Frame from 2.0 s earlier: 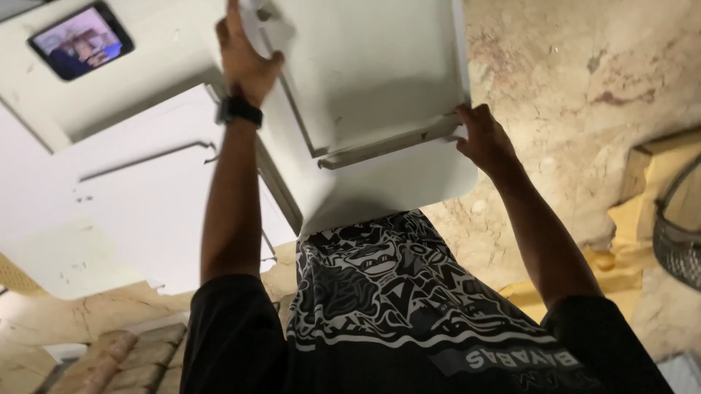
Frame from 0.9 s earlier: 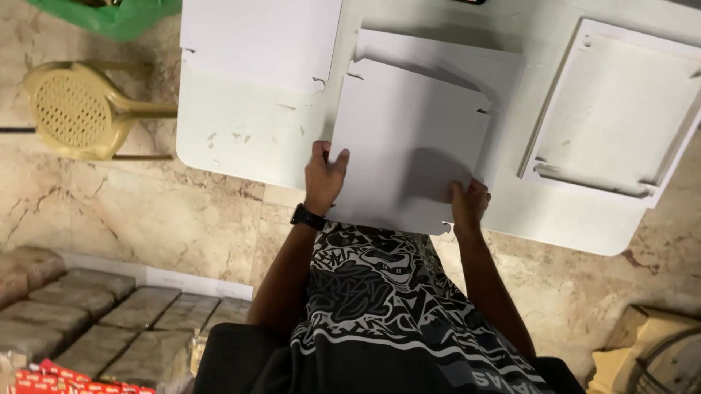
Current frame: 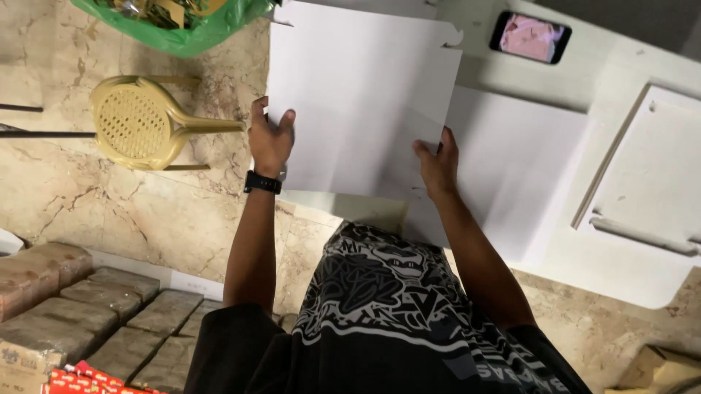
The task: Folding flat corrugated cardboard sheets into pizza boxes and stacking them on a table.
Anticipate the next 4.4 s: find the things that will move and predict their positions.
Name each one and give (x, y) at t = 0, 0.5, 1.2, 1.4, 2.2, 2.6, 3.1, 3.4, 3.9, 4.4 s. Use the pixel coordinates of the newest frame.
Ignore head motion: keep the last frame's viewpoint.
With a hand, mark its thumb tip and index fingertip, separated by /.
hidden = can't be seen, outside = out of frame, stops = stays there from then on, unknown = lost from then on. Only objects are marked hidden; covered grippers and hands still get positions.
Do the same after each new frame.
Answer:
bunch of notched white pizza box blanks: (361, 104) (357, 49) (345, 39) (342, 37) (351, 51) stops
stack of white bordered cardboard sheets: (504, 181) (504, 181) (504, 181) (504, 181) (488, 170) (492, 172) (492, 173) (493, 175) (498, 176) (493, 173)
left hand: (291, 110)/(273, 100) (292, 34)/(275, 27) (290, 47)/(276, 35) (284, 46)/(273, 35) (404, 222)/(401, 208) (423, 231)/(409, 215) (419, 224)/(402, 216) (433, 218)/(416, 208) (434, 203)/(413, 206) (425, 199)/(410, 204)
right hand: (414, 142)/(425, 128) (401, 84)/(413, 73) (393, 78)/(417, 70) (393, 88)/(415, 78) (523, 233)/(550, 232) (525, 234)/(552, 232) (524, 235)/(551, 232) (527, 235)/(562, 233) (422, 218)/(432, 231) (418, 213)/(428, 222)

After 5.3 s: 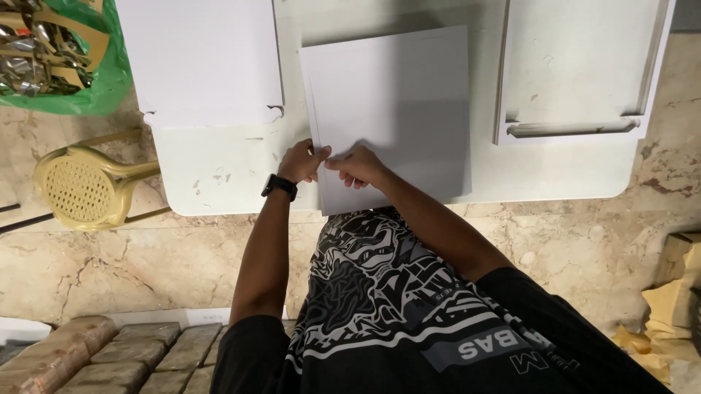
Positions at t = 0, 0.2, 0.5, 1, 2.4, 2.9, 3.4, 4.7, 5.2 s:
stack of white bordered cardboard sheets: (391, 118) (390, 114) (387, 112) (390, 113) (393, 116) (394, 117) (398, 104) (416, 85) (435, 151)
left hand: (330, 150)/(319, 159) (329, 148)/(319, 157) (322, 151)/(313, 155) (327, 152)/(316, 154) (333, 157)/(319, 163) (335, 156)/(327, 170) (337, 137)/(329, 124) (327, 166)/(327, 154) (341, 170)/(315, 141)
right hand: (324, 164)/(339, 177) (324, 161)/(337, 171) (323, 157)/(334, 166) (338, 152)/(345, 157) (453, 153)/(472, 136) (458, 147)/(473, 133) (486, 139)/(490, 125) (489, 147)/(503, 133) (479, 150)/(521, 117)

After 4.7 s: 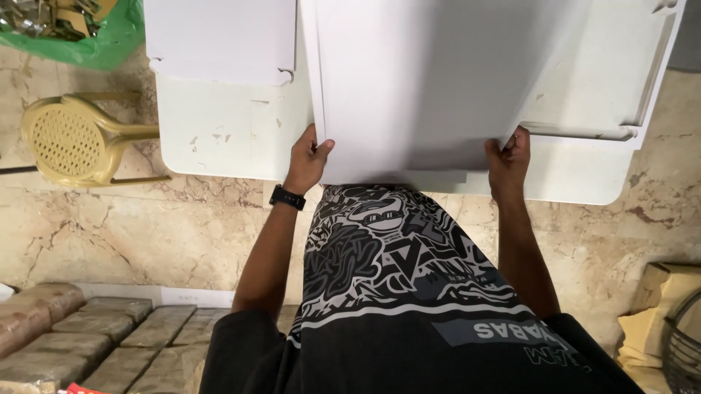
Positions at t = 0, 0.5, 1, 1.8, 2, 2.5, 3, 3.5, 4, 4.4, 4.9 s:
stack of white bordered cardboard sheets: (427, 71) (439, 134) (427, 105) (395, 112) (396, 109) (391, 112) (390, 113) (391, 110) (394, 109) (394, 114) (393, 116)
left hand: (331, 141)/(332, 129) (346, 141)/(324, 109) (329, 133)/(311, 131) (328, 139)/(316, 134) (328, 139)/(315, 135) (327, 156)/(316, 163) (326, 164)/(316, 161) (326, 162)/(313, 169) (321, 196)/(321, 193) (321, 196)/(322, 186) (341, 189)/(347, 193)
right hand: (490, 143)/(505, 130) (481, 141)/(525, 112) (500, 142)/(507, 127) (384, 142)/(386, 141) (330, 171)/(345, 180) (327, 168)/(336, 172) (330, 169)/(337, 170) (328, 167)/(336, 170) (330, 166)/(339, 175) (342, 175)/(345, 174) (351, 174)/(356, 177)

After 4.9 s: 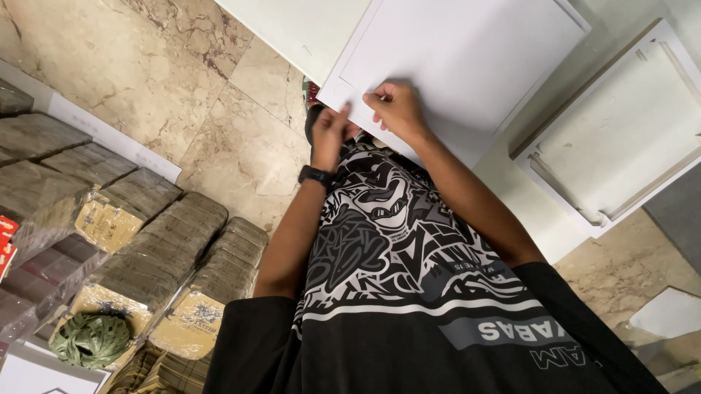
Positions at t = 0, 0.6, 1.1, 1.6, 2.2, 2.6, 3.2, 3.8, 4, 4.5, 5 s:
stack of white bordered cardboard sheets: (451, 63) (452, 67) (456, 54) (453, 54) (453, 59) (459, 48) (450, 37) (438, 45) (440, 46) (449, 27) (468, 33)
single notched white pizza box blank: hidden hidden hidden hidden hidden hidden hidden (375, 98) (374, 100) (396, 88) (411, 84)
left hand: (344, 106)/(346, 115) (365, 114)/(352, 128) (389, 109)/(372, 122) (373, 114)/(360, 126) (315, 98)/(315, 101) (324, 85)/(332, 77) (341, 88)/(352, 78) (340, 89)/(354, 77) (336, 92)/(349, 81) (357, 114)/(325, 101) (360, 112)/(339, 106)
right hand: (367, 96)/(368, 103) (381, 125)/(393, 128) (381, 120)/(391, 123) (386, 117)/(395, 120) (384, 113)/(391, 122) (404, 102)/(405, 102) (353, 111)/(370, 71) (385, 76)/(382, 56) (382, 77)/(378, 59) (423, 43)/(422, 58) (484, 14)/(510, 65)

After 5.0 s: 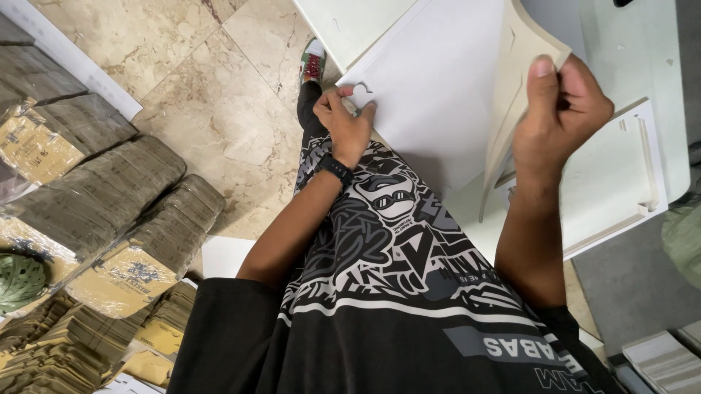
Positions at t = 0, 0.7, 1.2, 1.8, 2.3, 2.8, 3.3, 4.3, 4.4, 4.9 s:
stack of white bordered cardboard sheets: (526, 71) (535, 66) (533, 57) (502, 65) (469, 86) (482, 76) stops
single notched white pizza box blank: (429, 93) (436, 89) (441, 74) outside outside (541, 128) (545, 151) (502, 24) outside outside
left hand: (371, 106)/(353, 94) (377, 104)/(359, 93) (383, 91)/(377, 87) (128, 73)/(82, 54) (87, 85)/outside (384, 172)/(440, 172) (443, 145)/(469, 143) (411, 8)/outside outside outside
right hand: (545, 58)/(548, 112) (550, 61)/(545, 113) (551, 58)/(550, 111) (470, 69)/(485, 48) (373, 92)/(378, 71) (523, 116)/(618, 78) (601, 159)/(601, 161) (552, 127)/(580, 110) (545, 116)/(557, 102) (476, 94)/(481, 88)

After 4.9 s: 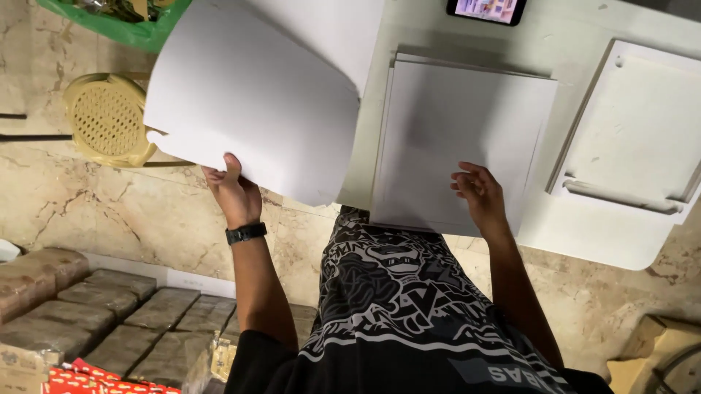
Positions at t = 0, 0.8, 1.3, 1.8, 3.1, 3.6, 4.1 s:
stack of white bordered cardboard sheets: (462, 148) (462, 148) (462, 148) (462, 148) (484, 151) (495, 184) (489, 187)
single notched white pizza box blank: (254, 104) (294, 30) (296, 25) (303, 20) stops
left hand: (222, 162)/(213, 155) (266, 74)/(251, 99) (274, 72)/(269, 94) (377, 150)/(365, 134) (429, 183)/(420, 171) (390, 177)/(382, 158) (397, 164)/(388, 134)
right hand: (458, 177)/(460, 165) (461, 197)/(463, 187) (458, 194)/(461, 184) (511, 196)/(537, 192) (527, 186)/(547, 178) (554, 210)/(581, 199) (550, 207)/(593, 185)

